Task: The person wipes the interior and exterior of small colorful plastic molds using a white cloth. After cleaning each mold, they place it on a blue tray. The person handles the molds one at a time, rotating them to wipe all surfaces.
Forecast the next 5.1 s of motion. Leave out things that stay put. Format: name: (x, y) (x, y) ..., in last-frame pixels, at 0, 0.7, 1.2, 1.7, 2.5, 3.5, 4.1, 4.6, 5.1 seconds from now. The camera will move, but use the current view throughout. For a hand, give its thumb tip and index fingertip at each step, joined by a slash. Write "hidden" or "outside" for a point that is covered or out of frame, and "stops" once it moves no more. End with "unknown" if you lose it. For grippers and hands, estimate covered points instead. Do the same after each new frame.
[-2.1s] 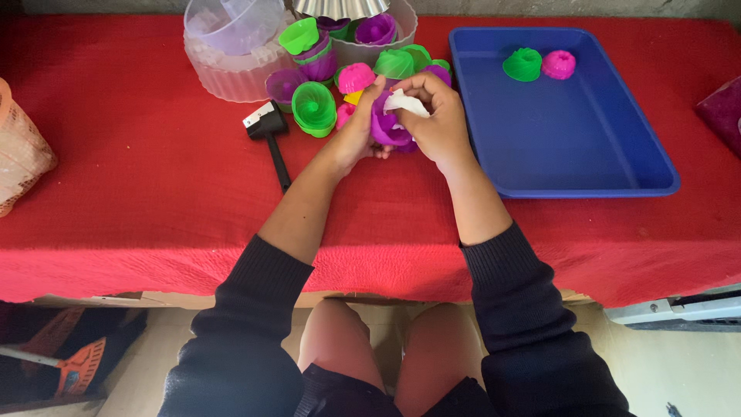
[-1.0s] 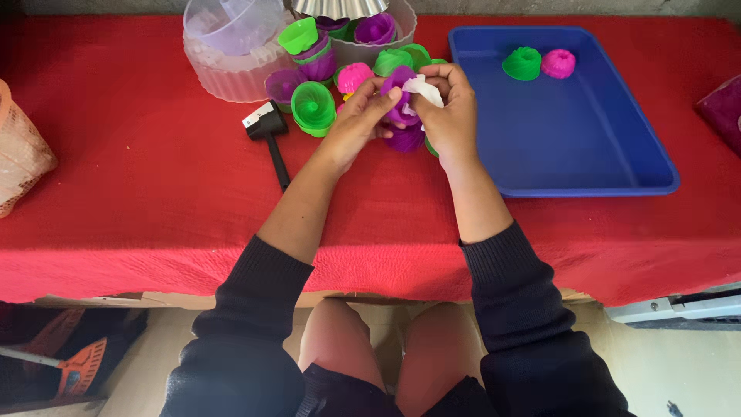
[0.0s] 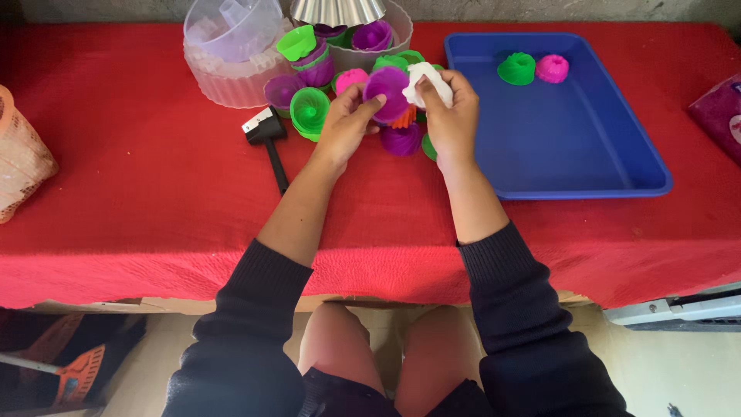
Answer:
purple swirl mold: (387, 94) (385, 100) (385, 97) (394, 106) (400, 96) (395, 89) (395, 94) (376, 77) (393, 95)
white cloth: (427, 86) (414, 100) (414, 100) (421, 100) (430, 95) (419, 93) (421, 95) (418, 88) (411, 99)
left hand: (382, 97)/(382, 95) (398, 106)/(383, 82) (382, 94)/(368, 87) (392, 110)/(382, 95) (394, 116)/(382, 74) (391, 112)/(377, 74) (395, 115)/(378, 80) (384, 108)/(358, 67) (396, 120)/(388, 74)
right hand: (422, 77)/(424, 80) (401, 104)/(403, 87) (396, 99)/(403, 89) (407, 98)/(410, 91) (413, 94)/(421, 74) (407, 94)/(409, 86) (414, 95)/(411, 83) (407, 94)/(418, 77) (394, 100)/(396, 87)

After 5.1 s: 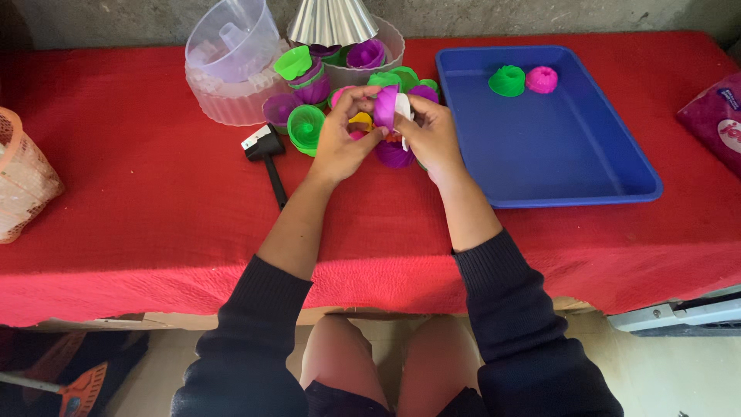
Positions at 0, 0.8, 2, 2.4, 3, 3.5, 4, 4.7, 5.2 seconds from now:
purple swirl mold: (386, 108) (377, 105) (377, 97) (368, 83) (372, 97) (374, 100) (375, 99) (380, 109) (386, 101)
white cloth: (403, 111) (404, 106) (412, 104) (414, 92) (405, 94) (404, 101) (396, 104) (411, 93) (414, 89)
left hand: (389, 131)/(379, 88) (386, 118)/(368, 87) (363, 109)/(358, 78) (365, 106)/(359, 90) (385, 119)/(374, 94) (389, 124)/(377, 101) (386, 125)/(376, 103) (380, 130)/(380, 103) (388, 125)/(380, 113)
right hand: (387, 113)/(388, 101) (391, 110)/(389, 102) (392, 107)/(396, 102) (409, 89)/(411, 72) (395, 103)/(398, 84) (386, 106)/(394, 77) (389, 104)/(393, 77) (400, 104)/(407, 79) (417, 94)/(412, 81)

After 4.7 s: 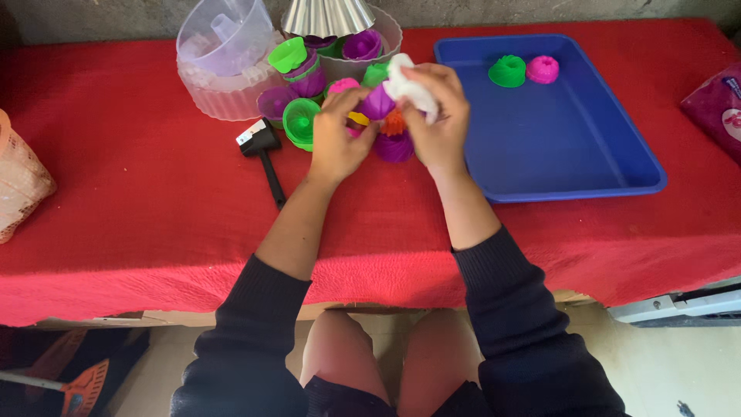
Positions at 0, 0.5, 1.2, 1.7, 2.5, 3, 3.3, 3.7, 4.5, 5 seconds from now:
purple swirl mold: (377, 102) (383, 94) (374, 88) (380, 87) (391, 104) (400, 110) (478, 18) (467, 43) (457, 77) (457, 77)
white cloth: (409, 86) (412, 82) (415, 78) (421, 90) (419, 94) (428, 99) (517, 30) (487, 25) (457, 4) (392, 93)
left hand: (377, 124)/(377, 96) (385, 119)/(377, 107) (386, 114)/(363, 82) (386, 113)/(369, 77) (394, 120)/(383, 97) (393, 117)/(389, 109) (393, 124)/(385, 114) (386, 154)/(374, 131) (379, 142)/(370, 120) (386, 142)/(369, 100)
right hand: (397, 97)/(404, 71) (415, 86)/(410, 73) (418, 89)/(412, 72) (402, 93)/(405, 84) (398, 130)/(398, 105) (408, 134)/(410, 107) (467, 42)/(484, 19) (464, 65)/(472, 38) (437, 31)/(435, 23) (388, 113)/(383, 92)

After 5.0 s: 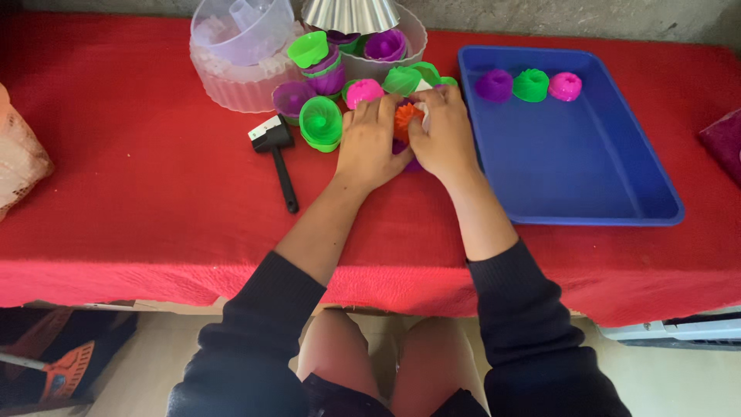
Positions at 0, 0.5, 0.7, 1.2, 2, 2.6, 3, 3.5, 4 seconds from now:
white cloth: (423, 97) (421, 113) (425, 111) (419, 109) (423, 111) (429, 119) (435, 111) (410, 84) (429, 82)
orange ridged mold: (406, 120) (407, 129) (408, 129) (398, 114) (405, 109) (414, 109) (410, 106) (416, 116) (418, 102)
left hand: (411, 148)/(399, 103) (414, 149)/(400, 93) (413, 144)/(398, 92) (402, 127)/(387, 86) (401, 121)/(391, 84) (410, 124)/(397, 80) (418, 124)/(390, 90) (412, 125)/(389, 94) (409, 116)/(385, 93)
right hand: (416, 118)/(413, 95) (420, 121)/(418, 100) (426, 116)/(422, 101) (398, 116)/(404, 93) (402, 117)/(408, 98) (400, 112)/(406, 81) (407, 107)/(419, 90) (425, 116)/(400, 83) (438, 105)/(427, 71)

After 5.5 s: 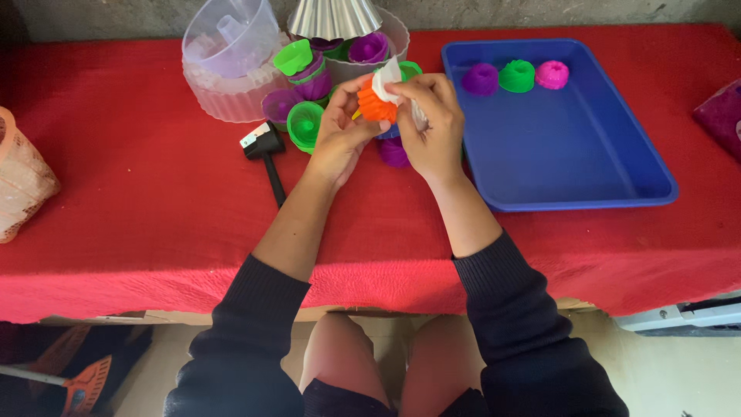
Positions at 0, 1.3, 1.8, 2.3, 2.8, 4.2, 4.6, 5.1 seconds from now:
white cloth: (390, 83) (396, 88) (408, 79) (402, 104) (412, 108) (415, 108) (409, 110) (415, 108)
orange ridged mold: (376, 101) (374, 104) (369, 99) (375, 110) (387, 112) (382, 104) (375, 110) (384, 105)
left hand: (388, 124)/(373, 80) (367, 111)/(373, 86) (368, 102)/(371, 87) (392, 123)/(384, 103) (396, 129)/(389, 100) (380, 119)/(374, 108) (378, 118)/(375, 104) (383, 118)/(374, 110)
right hand: (405, 98)/(389, 85) (405, 95)/(399, 90) (412, 88)/(407, 76) (390, 99)/(396, 98) (398, 94)/(400, 91) (413, 89)/(411, 89) (394, 104)/(396, 95) (413, 88)/(413, 89)

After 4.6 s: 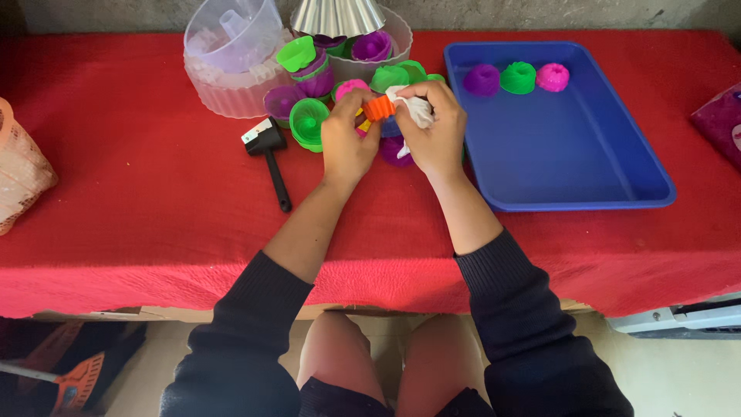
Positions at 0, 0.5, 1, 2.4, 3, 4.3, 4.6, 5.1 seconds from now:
right hand: (398, 102)/(401, 94) (418, 87)/(417, 88) (403, 98)/(407, 95) (401, 91)/(403, 86) (391, 109)/(391, 101) (393, 99)/(398, 96) (407, 92)/(410, 91) (394, 105)/(398, 103)

